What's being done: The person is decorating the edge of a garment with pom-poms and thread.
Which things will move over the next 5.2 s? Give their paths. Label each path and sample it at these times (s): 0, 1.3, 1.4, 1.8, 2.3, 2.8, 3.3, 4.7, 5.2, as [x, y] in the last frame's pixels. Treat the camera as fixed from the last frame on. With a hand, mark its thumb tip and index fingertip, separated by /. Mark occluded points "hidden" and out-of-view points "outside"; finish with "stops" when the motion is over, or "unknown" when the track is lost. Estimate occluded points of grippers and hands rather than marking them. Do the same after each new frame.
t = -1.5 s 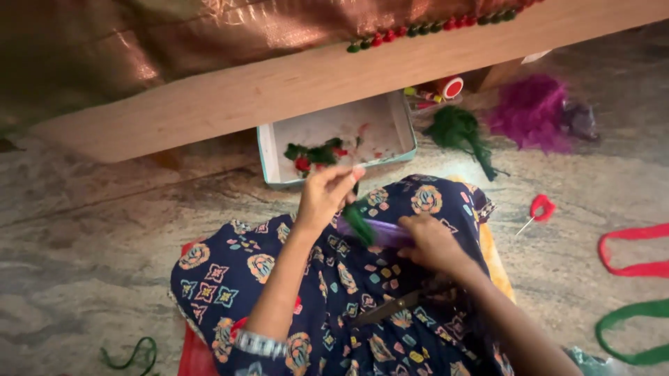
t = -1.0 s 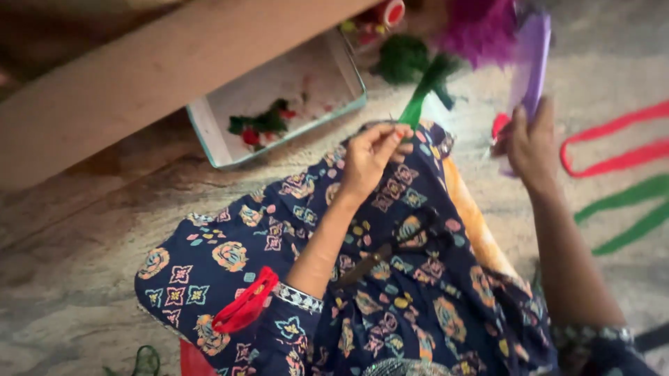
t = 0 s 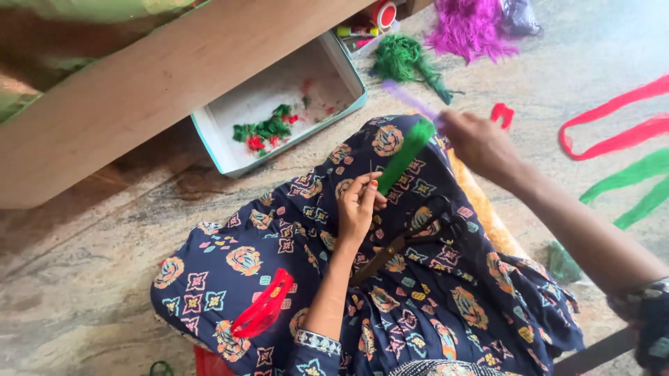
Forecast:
purple comb: [420, 107] [439, 106] [418, 154] [422, 182] [386, 189] stops
green thread bundle: [405, 157] [396, 164] [396, 168] [395, 151] [336, 111] [359, 74] [360, 70] [320, 56] [317, 61]
left hand: [376, 183]/[381, 175] [363, 192]/[361, 177] [364, 191]/[361, 180] [344, 168]/[350, 170] [308, 82]/[317, 75] outside outside outside/[274, 1] outside
right hand: [444, 128]/[441, 122] [462, 127]/[463, 120] [449, 160]/[442, 155] [437, 179]/[428, 177] [320, 83]/[317, 76] [342, 8]/[340, 16] [366, 13]/[363, 21] [293, 13]/[293, 12] [291, 9]/[289, 6]

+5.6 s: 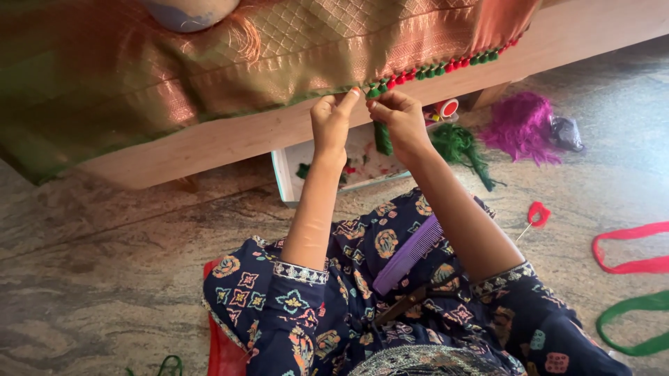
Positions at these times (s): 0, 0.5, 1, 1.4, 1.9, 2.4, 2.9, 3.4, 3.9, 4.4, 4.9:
green thread bundle: [383, 137] [381, 136] [369, 145] [372, 141] [374, 138] [370, 143] [366, 144] [374, 146] [372, 131] stops
left hand: [354, 90]/[356, 95] [355, 90]/[357, 95] [350, 90]/[353, 94] [351, 88]/[353, 97] [351, 87]/[348, 105] [353, 88]/[355, 99] [353, 87]/[358, 102] [351, 88]/[355, 100] [351, 88]/[356, 97] [351, 88]/[357, 90] [371, 90]/[357, 72]
right hand: [372, 103]/[370, 102] [369, 104]/[369, 102] [367, 101]/[367, 99] [367, 100]/[366, 99] [365, 103]/[364, 101] [365, 103]/[366, 103] [364, 104]/[365, 103] [364, 105]/[362, 101] [364, 101]/[364, 98] [381, 89]/[388, 85] [374, 73]/[378, 69]

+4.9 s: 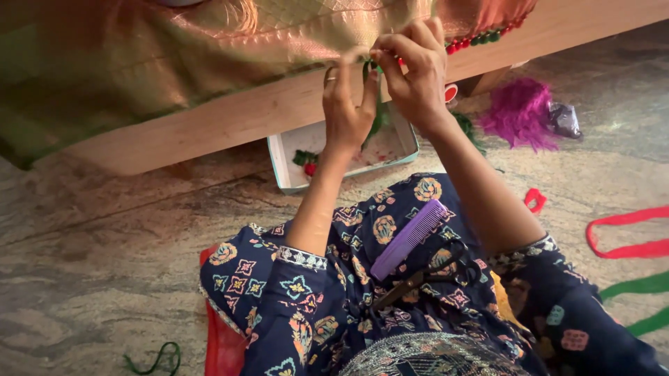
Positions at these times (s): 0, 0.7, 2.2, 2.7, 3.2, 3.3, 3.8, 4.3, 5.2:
green thread bundle: [375, 110] [376, 96] hidden hidden [391, 50] [392, 86] [381, 104] [376, 89] [368, 120]
left hand: [372, 71]/[358, 51] [369, 66]/[376, 60] [360, 75]/[378, 64] [363, 76]/[380, 69] [369, 76]/[366, 56] [367, 75]/[356, 50] [370, 77]/[360, 78] [370, 83]/[361, 90] [360, 71]/[370, 83]
right hand: [375, 52]/[379, 48] [374, 41]/[375, 33] unknown

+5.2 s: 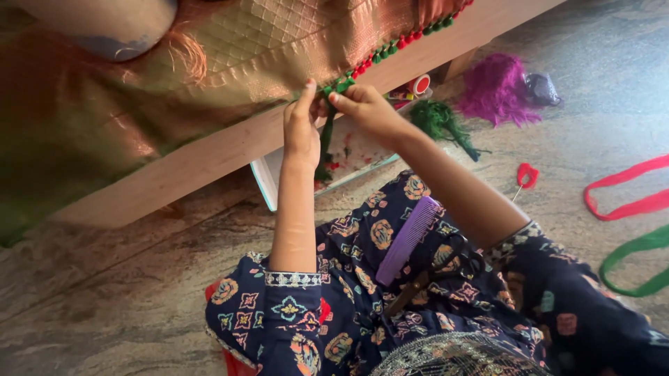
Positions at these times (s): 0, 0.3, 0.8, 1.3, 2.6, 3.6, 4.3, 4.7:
purple comb: [407, 240] [407, 240] [407, 240] [407, 240] [407, 240] [367, 137] [385, 73] [415, 124]
green thread bundle: [327, 131] [347, 114] [352, 110] [339, 120] [324, 94] [330, 116] [330, 122] [335, 117]
left hand: [308, 85]/[321, 94] [305, 95]/[318, 102] [322, 94]/[327, 90] [322, 95]/[328, 93] [314, 86]/[321, 86] stops
right hand: [332, 94]/[322, 103] [362, 93]/[342, 105] [362, 108]/[350, 117] [344, 132]/[339, 143] [327, 98]/[323, 104] [384, 126]/[375, 127] [383, 77]/[368, 78] [395, 116]/[386, 101]

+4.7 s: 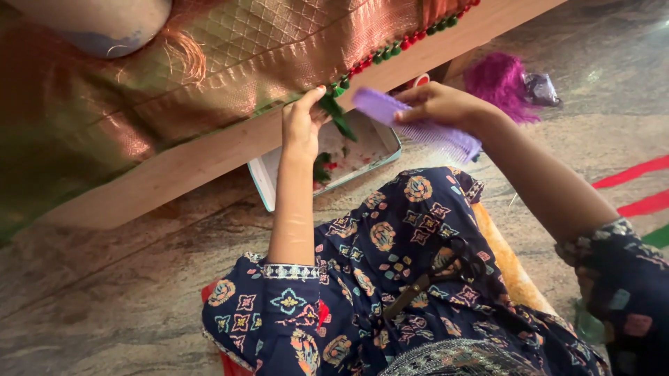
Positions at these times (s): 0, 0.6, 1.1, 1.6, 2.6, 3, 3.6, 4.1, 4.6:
purple comb: [418, 124] [418, 107] [409, 107] [421, 221] [389, 244] stops
green thread bundle: [338, 117] [348, 129] [334, 117] [343, 121] [341, 119] [344, 134] [340, 121] stops
left hand: [318, 90]/[324, 89] [327, 90]/[334, 96] [326, 91]/[334, 91] [327, 93]/[338, 95] [327, 109]/[330, 102] [327, 97]/[335, 97] [333, 101]/[327, 92] [327, 93]/[336, 99] [331, 93]/[334, 91]
right hand: [397, 117]/[389, 101] [389, 103]/[383, 106] [384, 100]/[379, 110] [411, 201]/[405, 199] [320, 93]/[319, 105] [332, 104]/[323, 113] [320, 91]/[324, 105] [336, 104]/[331, 111] [358, 116]/[357, 99]

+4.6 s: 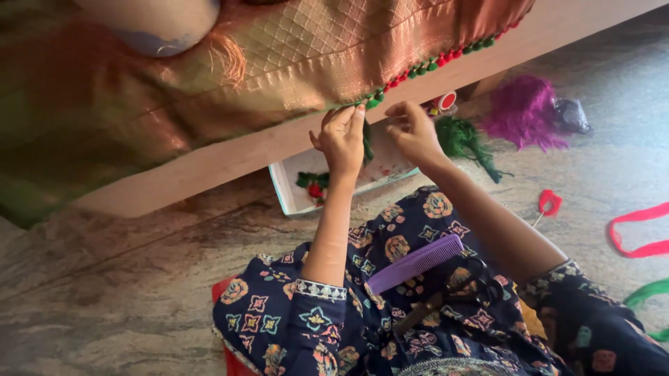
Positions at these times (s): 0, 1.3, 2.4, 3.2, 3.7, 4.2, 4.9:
green thread bundle: [367, 141] hidden hidden [352, 132] [354, 134] stops
thin gold thread strand: hidden [252, 52] [267, 151] [426, 253] [573, 347] [503, 332] hidden
left hand: [360, 109]/[363, 106] [365, 119]/[366, 114] [355, 114]/[357, 114] [339, 102]/[336, 102] [346, 106]/[345, 106] stops
right hand: [383, 132]/[384, 115] [250, 37]/[253, 33] [306, 195]/[308, 195] outside/[458, 372] [571, 318]/[548, 333] [487, 285]/[465, 270] outside/[629, 164]

